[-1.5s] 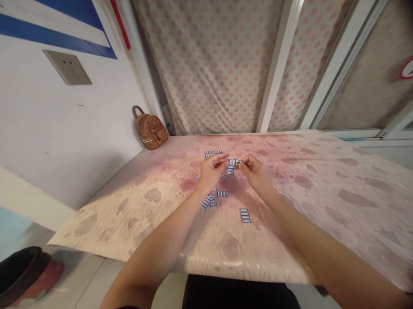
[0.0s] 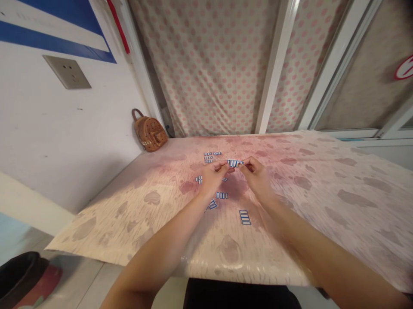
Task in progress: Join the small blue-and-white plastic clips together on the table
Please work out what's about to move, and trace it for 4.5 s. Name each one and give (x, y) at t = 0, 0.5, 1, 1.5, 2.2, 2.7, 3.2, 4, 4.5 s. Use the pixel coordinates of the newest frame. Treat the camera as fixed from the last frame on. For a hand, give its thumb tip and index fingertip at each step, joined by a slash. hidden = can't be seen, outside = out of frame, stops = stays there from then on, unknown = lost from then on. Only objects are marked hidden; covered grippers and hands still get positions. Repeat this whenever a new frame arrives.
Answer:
blue-and-white plastic clip stack: (234, 163) (235, 164) (234, 163) (233, 165) (215, 157) (218, 159) (230, 167) stops
blue-and-white plastic clip: (222, 196) (222, 196) (222, 196) (222, 196) (221, 195) (219, 187) (233, 167) stops
left hand: (233, 163)/(231, 164) (233, 163)/(237, 163) (235, 163)/(235, 166) (233, 164)/(232, 165) (213, 155)/(213, 158) (216, 157)/(215, 160) (229, 165)/(229, 167) stops
right hand: (240, 164)/(242, 168) (240, 165)/(241, 168) (237, 165)/(240, 168) (238, 165)/(240, 168) (225, 195)/(225, 192) (229, 186)/(224, 185) (237, 168)/(237, 171) (235, 170)/(235, 162) (237, 168)/(236, 171)

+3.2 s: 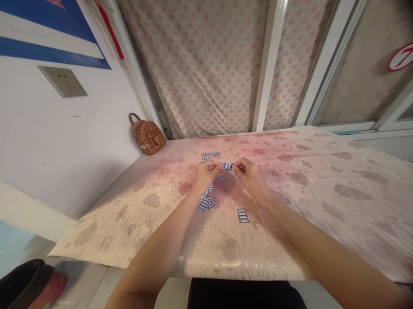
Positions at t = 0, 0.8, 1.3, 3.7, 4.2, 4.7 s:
blue-and-white plastic clip stack: (226, 167) (228, 166) (228, 167) hidden (216, 157) (216, 157)
right hand: (234, 167)/(234, 170) (232, 169)/(231, 161) (233, 167)/(233, 170) (253, 168)/(253, 174) (232, 155)/(233, 159) unknown

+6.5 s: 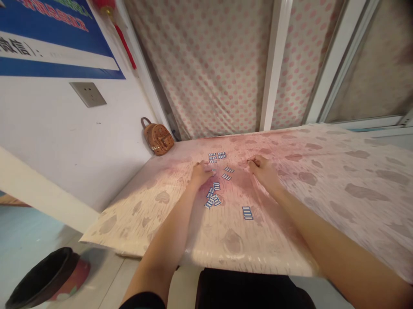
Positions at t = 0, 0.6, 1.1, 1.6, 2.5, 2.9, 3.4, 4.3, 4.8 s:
blue-and-white plastic clip: (229, 170) (230, 167) (238, 171) (243, 164) (239, 167) (239, 165) (238, 165) (226, 160) (228, 159)
blue-and-white plastic clip: (226, 177) (226, 177) (226, 177) (228, 178) (236, 165) (238, 165) (238, 165) hidden hidden
blue-and-white plastic clip: (247, 213) (247, 213) (247, 213) (247, 213) (247, 213) (247, 213) (247, 213) (247, 214) (236, 193)
left hand: (213, 172)/(211, 166) (232, 168)/(227, 168) (239, 167)/(231, 168) (225, 179)/(223, 177) (236, 165)/(231, 165) (238, 163)/(235, 162) (236, 163)/(236, 166) (223, 159)/(224, 161) (224, 159)/(226, 160)
right hand: (249, 161)/(249, 167) (247, 163)/(246, 166) (240, 168)/(243, 169) (248, 164)/(248, 168) (241, 163)/(242, 167) (241, 165)/(242, 168) (241, 165)/(242, 168) (250, 216)/(249, 207) (239, 190)/(235, 188)

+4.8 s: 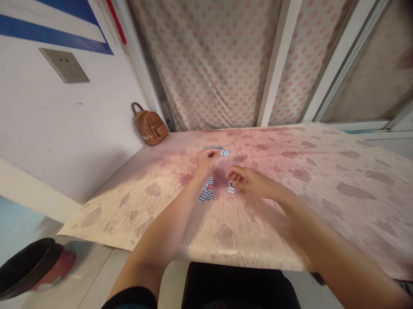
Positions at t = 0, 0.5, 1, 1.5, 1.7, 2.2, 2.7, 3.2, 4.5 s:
blue-and-white plastic clip: (225, 153) (236, 155) (240, 157) (238, 158) (239, 156) (241, 155) (240, 154) (235, 159) (234, 158)
blue-and-white plastic clip: (231, 187) (240, 155) (240, 157) (238, 158) hidden hidden hidden hidden hidden
blue-and-white plastic clip: (210, 195) (210, 195) (210, 195) (210, 195) (210, 195) (210, 195) (217, 171) (231, 158) (235, 157)
left hand: (221, 152)/(222, 153) (233, 154)/(233, 155) (237, 156)/(236, 157) (238, 155)/(237, 158) (231, 156)/(230, 157) (211, 191)/(210, 187) (218, 169)/(213, 168) (229, 155)/(229, 157) (231, 156)/(234, 157)
right hand: (235, 184)/(231, 182) (245, 157)/(248, 161) (244, 158)/(247, 162) (241, 157)/(243, 159) (242, 156)/(244, 159) (245, 155)/(246, 158) (245, 155)/(245, 158) (240, 158)/(243, 160) (237, 161)/(239, 150)

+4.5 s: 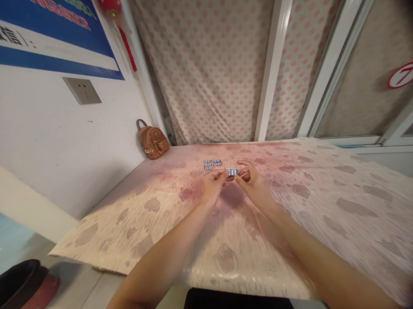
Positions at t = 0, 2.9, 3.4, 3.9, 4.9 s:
blue-and-white plastic clip: (233, 173) (218, 168) stops
blue-and-white plastic clip: (211, 196) (211, 196) (209, 194) (223, 185) (238, 171)
left hand: (230, 171)/(232, 172) (213, 184)/(207, 183) (212, 195)/(210, 190) (225, 184)/(219, 183) (207, 183)/(203, 182)
right hand: (236, 176)/(237, 165) (243, 176)/(239, 175) (241, 177)/(238, 177) (231, 181)/(230, 183) (242, 172)/(245, 175)

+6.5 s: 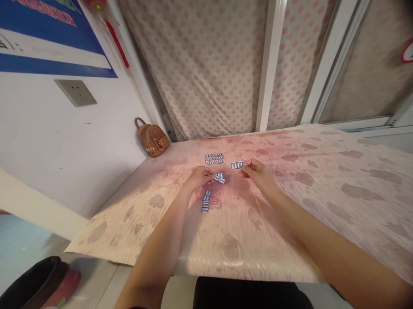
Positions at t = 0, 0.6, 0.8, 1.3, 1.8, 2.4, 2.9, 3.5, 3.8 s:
blue-and-white plastic clip: (218, 177) (222, 173) (225, 167) (232, 166) (232, 165) (233, 166) stops
left hand: (217, 178)/(216, 177) (216, 172)/(219, 175) (219, 167)/(223, 169) (230, 164)/(233, 165) (230, 163)/(231, 167) (231, 166)/(227, 169) (231, 165)/(229, 163) (231, 166)/(231, 169) (232, 167)/(232, 169)

